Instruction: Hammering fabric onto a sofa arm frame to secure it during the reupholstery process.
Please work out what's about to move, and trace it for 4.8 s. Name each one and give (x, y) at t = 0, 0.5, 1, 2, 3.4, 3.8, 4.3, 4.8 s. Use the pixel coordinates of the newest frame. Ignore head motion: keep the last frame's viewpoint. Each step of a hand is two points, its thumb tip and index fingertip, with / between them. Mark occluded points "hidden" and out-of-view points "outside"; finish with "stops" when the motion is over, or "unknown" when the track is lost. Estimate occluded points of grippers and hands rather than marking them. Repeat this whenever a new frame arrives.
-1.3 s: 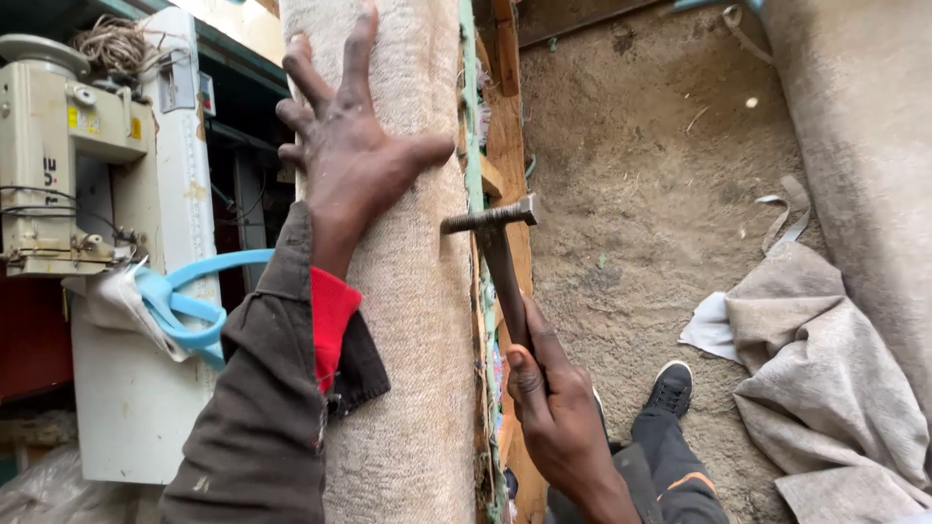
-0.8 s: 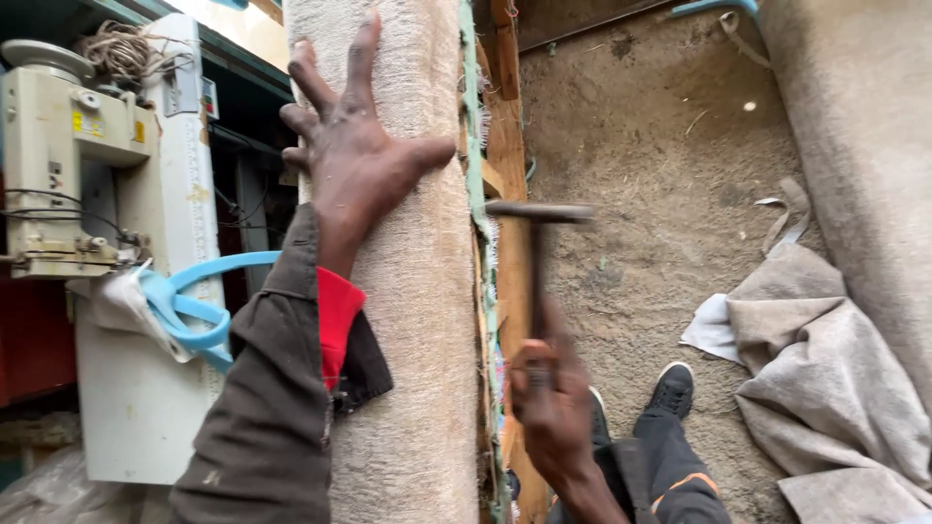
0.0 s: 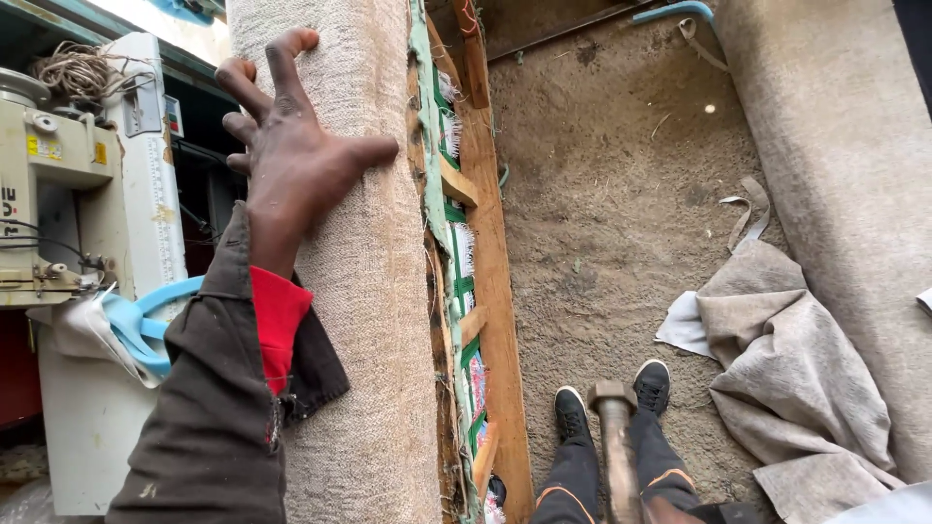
metal hammer with bolt head: hidden hidden (544, 359) (442, 286) hidden (584, 438) (517, 262) (555, 266)
left hand: (383, 157)/(320, 45) (389, 151)/(318, 45) (391, 155)/(316, 54) (384, 152)/(313, 50) (394, 140)/(312, 38) (392, 145)/(308, 45) (390, 146)/(313, 44) (383, 146)/(301, 46)

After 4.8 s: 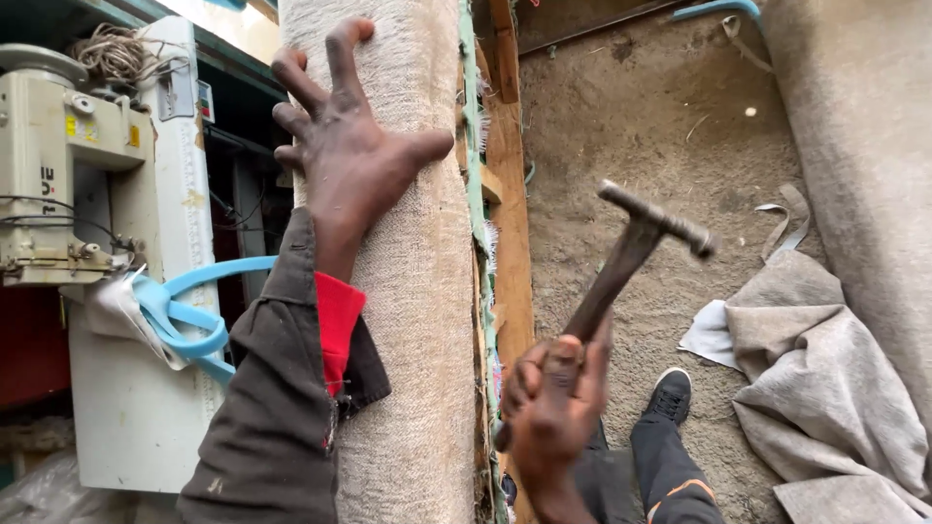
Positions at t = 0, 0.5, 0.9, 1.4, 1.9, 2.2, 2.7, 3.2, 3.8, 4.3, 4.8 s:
metal hammer with bolt head: (613, 277) (531, 261) (626, 329) (707, 403) (820, 475) (768, 450) (708, 523) outside outside outside outside
left hand: (442, 142)/(371, 36) (437, 139)/(376, 41) (406, 63)/(363, 48) (412, 57)/(365, 43) (451, 356)/(371, 251) outside/(333, 481) outside/(340, 505) outside outside outside outside
right hand: (567, 340)/(595, 292) (531, 335)/(540, 275) (622, 402)/(617, 341) (708, 478)/(701, 414) outside/(823, 484) outside/(771, 453) outside outside outside outside outside

